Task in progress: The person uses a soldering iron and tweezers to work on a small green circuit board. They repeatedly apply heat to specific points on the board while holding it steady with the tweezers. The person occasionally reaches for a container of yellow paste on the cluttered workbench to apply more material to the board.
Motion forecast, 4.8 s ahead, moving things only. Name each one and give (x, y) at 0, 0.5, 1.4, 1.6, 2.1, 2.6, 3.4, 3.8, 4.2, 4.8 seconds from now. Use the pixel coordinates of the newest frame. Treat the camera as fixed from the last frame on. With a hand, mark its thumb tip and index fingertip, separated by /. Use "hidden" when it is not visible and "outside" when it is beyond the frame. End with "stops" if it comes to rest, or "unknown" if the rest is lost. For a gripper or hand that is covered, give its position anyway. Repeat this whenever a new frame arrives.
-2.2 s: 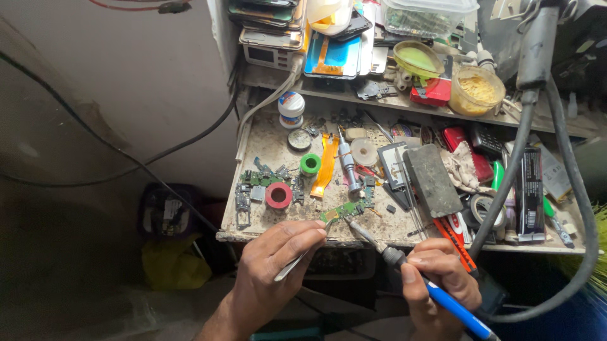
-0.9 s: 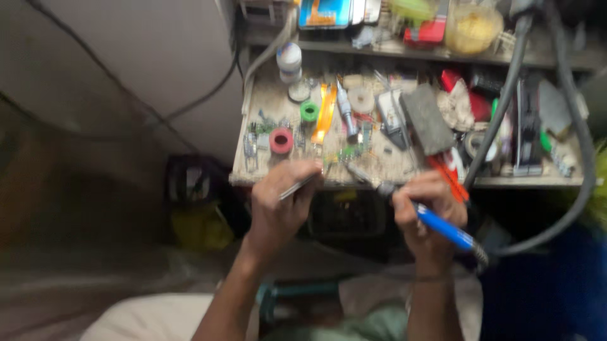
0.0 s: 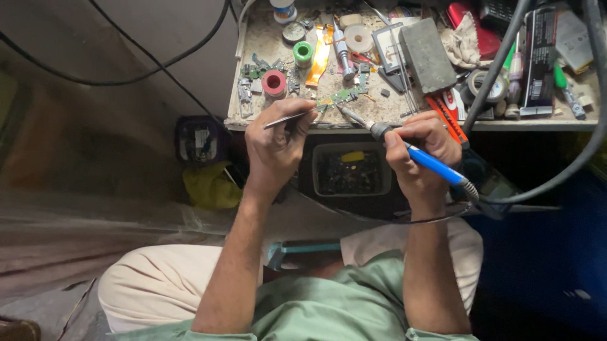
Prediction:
blue-handled soldering iron: (403, 147) (405, 145) (405, 147) (406, 147) (405, 147) (405, 147) (406, 151) (435, 145) (470, 142) (476, 137)
metal tweezers: (291, 117) (289, 116) (289, 117) (288, 118) (289, 118) (289, 117) (292, 117) (295, 107) (355, 85) (349, 101)
small green circuit board: (338, 98) (338, 98) (338, 98) (338, 98) (338, 98) (338, 98) (338, 98) (338, 98) (356, 93) (350, 104)
left hand: (315, 113)/(309, 103) (315, 113)/(308, 102) (315, 113)/(307, 102) (315, 113)/(308, 102) (315, 114)/(309, 103) (315, 113)/(307, 102) (315, 111)/(309, 101) (315, 91)/(323, 78) (346, 87)/(343, 90) (337, 105)/(336, 104)
right hand: (391, 136)/(402, 136) (391, 133)/(402, 134) (390, 137)/(402, 135) (392, 136)/(404, 134) (391, 134)/(403, 137) (393, 135)/(405, 134) (393, 138)/(407, 136) (416, 147)/(434, 133) (446, 149)/(458, 130) (454, 149)/(464, 131)

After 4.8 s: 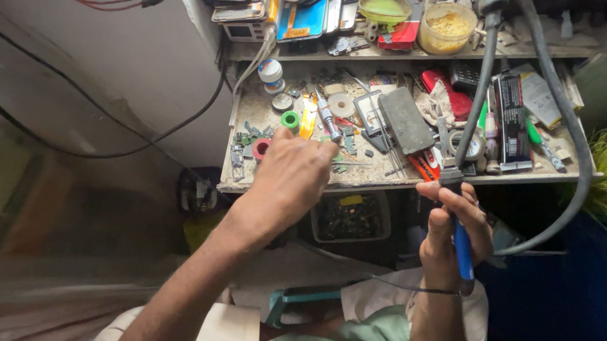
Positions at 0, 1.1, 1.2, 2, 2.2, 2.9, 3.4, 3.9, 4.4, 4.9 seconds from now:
blue-handled soldering iron: (454, 202) (443, 210) (437, 210) (440, 206) (441, 206) (437, 207) (433, 209) (400, 195) (390, 195) (390, 193)
metal tweezers: (337, 163) hidden hidden (314, 141) (320, 140) (298, 156) (317, 162) (300, 150) (261, 147) (280, 152)
small green circuit board: (338, 166) (324, 167) stops
left hand: (325, 166)/(325, 165) (289, 150)/(292, 149) (282, 147)/(281, 145) (310, 148)/(297, 150) (307, 146)/(302, 149) (302, 160)/(304, 152) (316, 169)/(306, 164) (302, 156)/(300, 147) (271, 137)/(294, 139) (296, 159)/(291, 143)
right hand: (435, 215)/(444, 195) (424, 220)/(433, 198) (417, 217)/(426, 197) (420, 212)/(428, 193) (422, 212)/(429, 194) (417, 212)/(426, 195) (413, 213)/(420, 196) (381, 200)/(386, 186) (370, 198)/(375, 186) (372, 197)/(376, 186)

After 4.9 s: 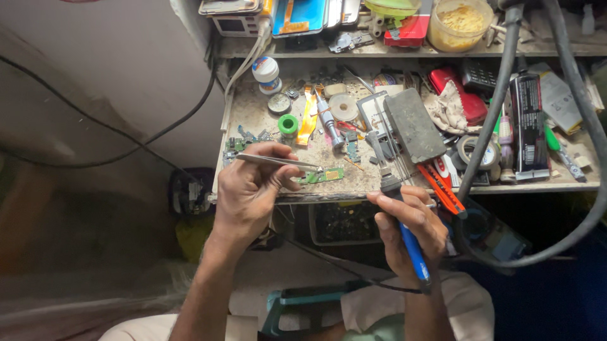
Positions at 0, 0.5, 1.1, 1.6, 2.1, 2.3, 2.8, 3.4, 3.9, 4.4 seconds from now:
blue-handled soldering iron: (398, 207) (399, 207) (410, 224) (399, 227) (402, 226) (407, 226) (405, 223) (514, 237) (591, 246) (592, 249)
metal tweezers: (277, 161) (277, 160) (279, 158) (280, 158) (278, 157) (279, 156) (275, 150) outside hidden hidden
left hand: (294, 168)/(289, 150) (294, 164)/(292, 155) (290, 164)/(289, 157) (291, 164)/(290, 158) (290, 162)/(287, 154) (289, 162)/(286, 155) (289, 158)/(286, 148) (406, 27)/(400, 12) outside outside
right hand: (378, 211)/(383, 199) (378, 212)/(386, 199) (387, 221)/(400, 191) (380, 215)/(394, 205) (386, 216)/(400, 206) (390, 218)/(404, 205) (388, 215)/(402, 201) (505, 243)/(519, 223) (592, 263)/(599, 239) (606, 267)/(606, 243)

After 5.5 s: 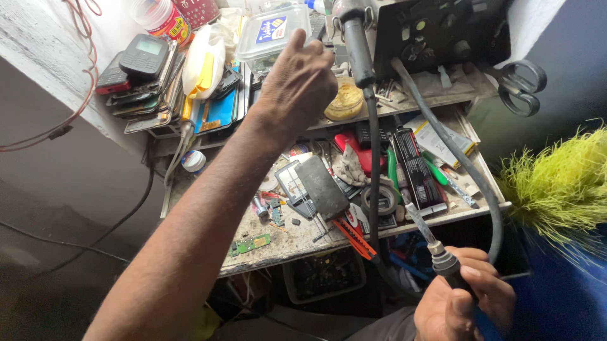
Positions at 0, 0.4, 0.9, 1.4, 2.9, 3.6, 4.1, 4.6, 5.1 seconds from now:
blue-handled soldering iron: (458, 282) (453, 281) (448, 277) (448, 276) (446, 274) (451, 272) (374, 294) (308, 291) (301, 294)
metal tweezers: hidden hidden (311, 43) hidden (342, 89) (325, 91) (204, 260) (219, 271) (219, 269)
left hand: (314, 83)/(306, 90) (317, 83)/(310, 90) (318, 80)/(316, 95) (323, 89)/(325, 92) (329, 93)/(328, 96) (327, 90)/(319, 91) (205, 267)/(198, 251) (217, 286)/(216, 268) (216, 288)/(216, 265)
right hand: (461, 298)/(469, 272) (456, 297)/(466, 273) (451, 295)/(460, 269) (452, 292)/(458, 268) (451, 289)/(454, 269) (457, 288)/(459, 267) (367, 300)/(378, 272) (290, 286)/(298, 270) (289, 287)/(290, 273)

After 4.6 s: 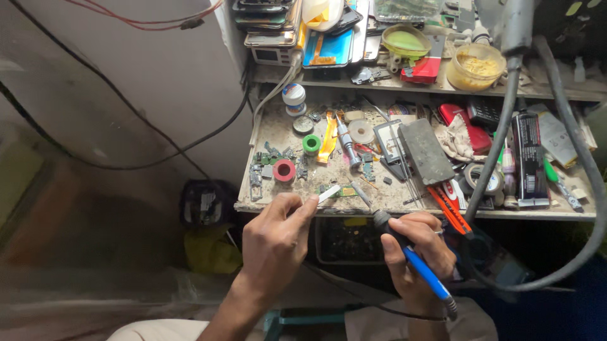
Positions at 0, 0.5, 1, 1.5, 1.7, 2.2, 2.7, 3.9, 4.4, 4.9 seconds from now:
blue-handled soldering iron: (401, 243) (392, 245) stops
right hand: (381, 235)/(395, 222) (378, 235)/(386, 222) (375, 235)/(385, 221) (376, 234)/(386, 220) (376, 235)/(384, 221) (378, 235)/(386, 221) (374, 236)/(384, 222) stops

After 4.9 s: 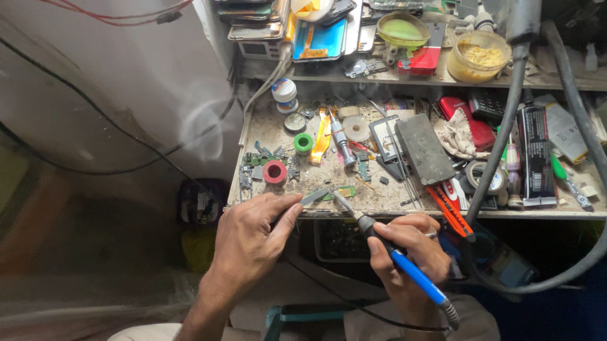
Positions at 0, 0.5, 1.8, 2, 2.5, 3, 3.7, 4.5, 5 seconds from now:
blue-handled soldering iron: (388, 248) (388, 248) (395, 246) (395, 245) (401, 247) (395, 247) stops
metal tweezers: (300, 204) (299, 202) (296, 203) (292, 204) (297, 191) stops
left hand: (298, 208)/(299, 196) (299, 208)/(300, 194) (295, 210)/(292, 201) (289, 214)/(285, 199) (290, 199)/(292, 186) (295, 203)/(294, 189) (290, 200)/(292, 191) stops
right hand: (368, 238)/(378, 224) (370, 240)/(378, 224) (377, 238)/(386, 225) (377, 239)/(388, 224) (384, 236)/(397, 222) (377, 237)/(387, 225) stops

